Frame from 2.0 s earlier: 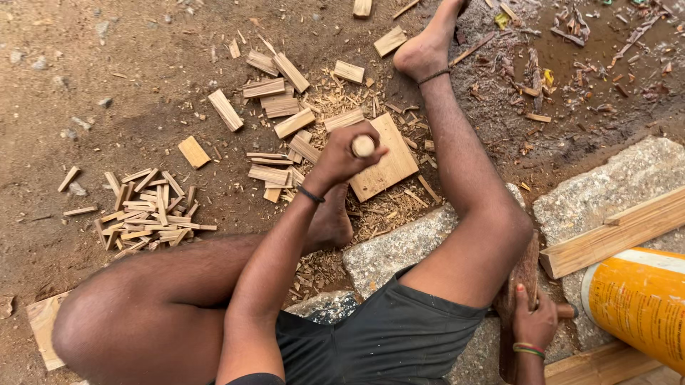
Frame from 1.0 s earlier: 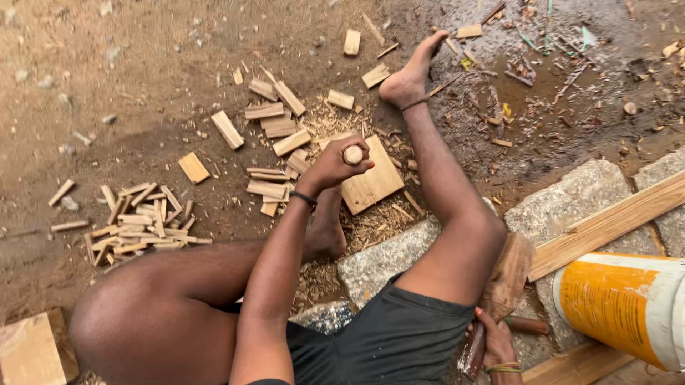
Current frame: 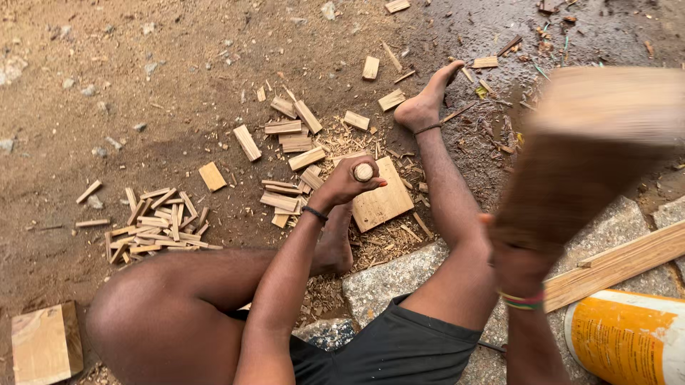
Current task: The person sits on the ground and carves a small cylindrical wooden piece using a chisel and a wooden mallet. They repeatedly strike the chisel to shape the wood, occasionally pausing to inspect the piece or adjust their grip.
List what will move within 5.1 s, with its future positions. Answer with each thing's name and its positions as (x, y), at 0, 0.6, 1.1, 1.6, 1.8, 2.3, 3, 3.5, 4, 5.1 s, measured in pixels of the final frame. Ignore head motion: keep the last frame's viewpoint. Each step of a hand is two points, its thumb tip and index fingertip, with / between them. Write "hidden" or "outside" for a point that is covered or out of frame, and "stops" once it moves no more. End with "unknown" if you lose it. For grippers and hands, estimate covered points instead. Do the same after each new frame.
chisel with wooden handle: (362, 173) (322, 163) (346, 161) (308, 159) (310, 160) (323, 164) (162, 107) (150, 166) (193, 178) (202, 169)
wooden mallet: (573, 171) (473, 189) (526, 302) (506, 285) stops
thin split wood sliver: hidden (361, 187) (361, 187) (361, 187) (361, 187) (367, 176) (343, 179) hidden hidden hidden
small rectangular wood piece: hidden hidden hidden hidden hidden hidden hidden (270, 188) (270, 186) (306, 165)
left hand: (387, 184)/(374, 179) (348, 163)/(342, 161) (379, 166)/(378, 154) (346, 166)/(342, 161) (348, 172)/(346, 167) (347, 175)/(346, 175) (225, 109)/(223, 107) (205, 165)/(209, 153) (240, 186)/(234, 172) (238, 175)/(238, 155)
right hand: (481, 217)/(525, 196) (483, 235)/(525, 199) (497, 337)/(533, 329) (542, 281)/(558, 277) (457, 193)/(468, 179) (368, 183)/(372, 178) (336, 177)/(341, 174) (276, 204)/(276, 188) (282, 187)/(284, 186) (315, 167)/(314, 160)

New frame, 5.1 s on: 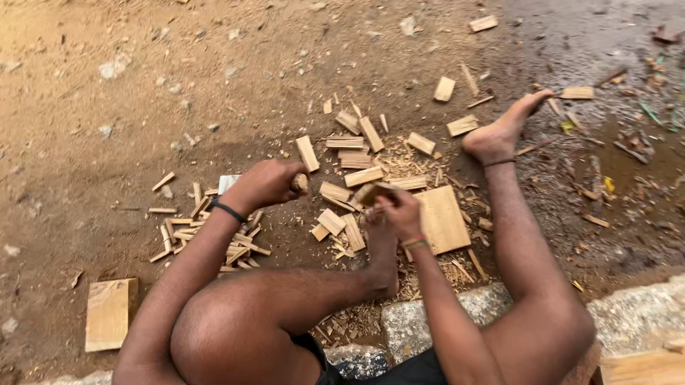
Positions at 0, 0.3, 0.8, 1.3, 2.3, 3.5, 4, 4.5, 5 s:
chisel with wooden handle: (273, 184) (287, 177) (282, 167) (274, 143) (475, 210) (477, 217) (467, 216) (457, 214) (461, 220)
wooden mallet: (586, 366) (586, 366) (586, 366) (586, 366) outside outside (485, 263) (620, 315) (586, 307)
small rectangular wood piece: (371, 194) (438, 218) (438, 223) (475, 231) stops
left hand: (304, 194)/(308, 175) (303, 191)/(299, 176) (300, 180)/(293, 164) (297, 156)/(284, 141) (500, 221)/(493, 212) (498, 236)/(486, 220) (477, 229)/(476, 212) (483, 229)/(471, 220) (487, 235)/(478, 224)
right hand: (379, 196)/(379, 189) (430, 217)/(430, 207) (431, 220)/(426, 208) (492, 237)/(505, 224) outside outside (507, 326)/(540, 323) (549, 356)/(579, 360) (533, 356)/(557, 355)

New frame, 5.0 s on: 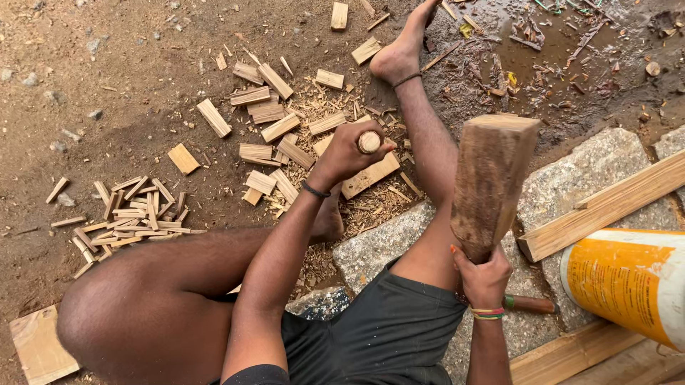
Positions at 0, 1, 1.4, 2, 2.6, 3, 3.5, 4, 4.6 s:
chisel with wooden handle: (367, 143) (382, 152) (355, 133) (351, 152) (305, 130) (268, 113) (280, 113) (253, 127) (269, 121)
wooden mallet: (489, 192) (589, 203) (607, 231) (403, 173) (386, 201) (524, 229) (498, 282) (496, 268) (496, 268)
small rectangular wood piece: (349, 134) (349, 134) (349, 134) (349, 134) (349, 134) (349, 134) (349, 134) (349, 134) (342, 118)
left hand: (393, 151)/(383, 142) (402, 153)/(393, 147) (381, 140)/(371, 133) (378, 156)/(372, 142) (354, 151)/(348, 137) (295, 100)/(290, 104) (309, 104)/(296, 103) (278, 118)/(261, 115) (289, 118)/(273, 113)
right hand: (454, 248)/(473, 241) (481, 210)/(504, 203) (524, 212)/(555, 202) (412, 235)/(438, 205) (418, 249)/(435, 218) (482, 275)/(493, 272) (472, 321)/(500, 319) (441, 158)/(454, 147) (343, 142)/(350, 144)

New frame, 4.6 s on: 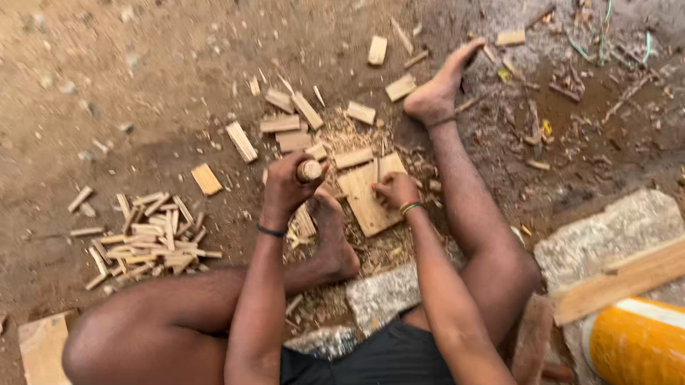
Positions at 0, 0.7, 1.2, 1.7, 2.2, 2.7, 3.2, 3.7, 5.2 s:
chisel with wooden handle: (307, 172) (348, 192) (340, 190) (316, 180) (367, 220) (369, 210) (369, 186) (365, 179) (415, 184)
small rectangular wood piece: (378, 171) (370, 199) (387, 208) (350, 180) (407, 195) (435, 197) (377, 177) (371, 191) hidden
narrow split wood strip: hidden hidden hidden (397, 192) hidden hidden hidden (416, 184) hidden
left hand: (327, 170)/(312, 164) (363, 209)/(361, 185) (363, 203)/(364, 191) (343, 183)/(345, 172) (384, 236)/(408, 220) (394, 223)/(414, 213) (385, 189)/(391, 163) (384, 180)/(380, 158) (437, 197)/(432, 178)
right hand: (374, 188)/(380, 190) (366, 210)/(364, 207) (384, 215)/(374, 214) (401, 187)/(410, 184) (415, 200)/(405, 196) (444, 193)/(440, 184) (379, 185)/(381, 175) (368, 193)/(367, 180) (439, 192)/(435, 189)

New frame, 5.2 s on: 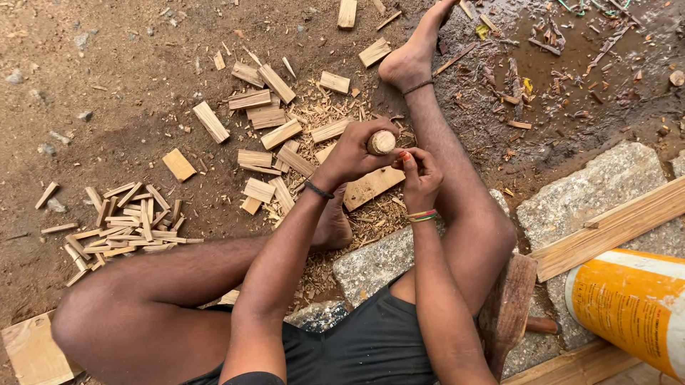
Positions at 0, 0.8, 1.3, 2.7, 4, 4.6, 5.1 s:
chisel with wooden handle: (379, 144) (365, 143) (367, 145) hidden (247, 122) (196, 116) (194, 106)
left hand: (402, 156)/(397, 136) (388, 155)/(381, 138) (382, 156)/(376, 134) (371, 161)/(374, 139) (276, 107)/(270, 107) (229, 97)/(216, 96) (223, 89)/(202, 87)
right hand: (408, 153)/(404, 151) (410, 137)/(407, 133) (320, 105)/(343, 109) (314, 121)/(348, 136) (348, 167)/(355, 163) (345, 144)/(350, 141) (273, 170)/(279, 160)

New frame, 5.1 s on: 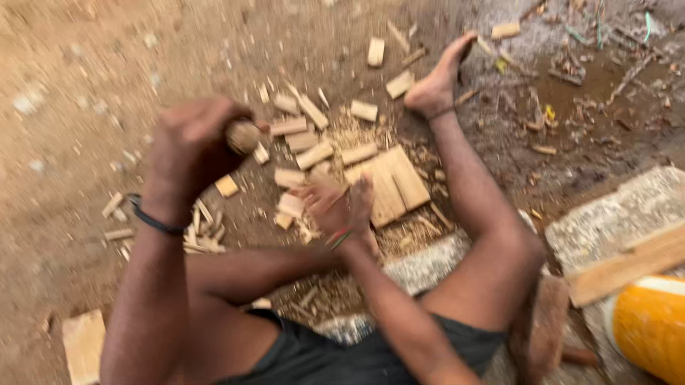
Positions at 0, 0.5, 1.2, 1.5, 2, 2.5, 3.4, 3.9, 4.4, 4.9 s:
chisel with wooden handle: (238, 139) (240, 172) (257, 184) (263, 186) (260, 192) (253, 190) (260, 187) (277, 190) (341, 154) (386, 178)
narrow split wood strip: (398, 190) (378, 190) (375, 188) (382, 196) (376, 198) (359, 205) (361, 186) (365, 179) (354, 183) hidden
left hand: (263, 124)/(246, 123) (259, 163)/(242, 160) (271, 176)/(256, 171) (268, 178)/(261, 175) (265, 182)/(260, 178) (264, 184)/(257, 177) (277, 178)/(272, 177) (287, 178)/(284, 181) (366, 158)/(349, 146) (409, 184)/(402, 172)
right hand: (297, 199)/(302, 191) (381, 197)/(388, 192) (373, 182)/(381, 176) (370, 182)/(379, 165) (372, 177)/(382, 160) (366, 192)/(362, 174) (359, 186)/(358, 179) (356, 181)/(355, 178) (401, 183)/(405, 170) (558, 348)/(563, 361)

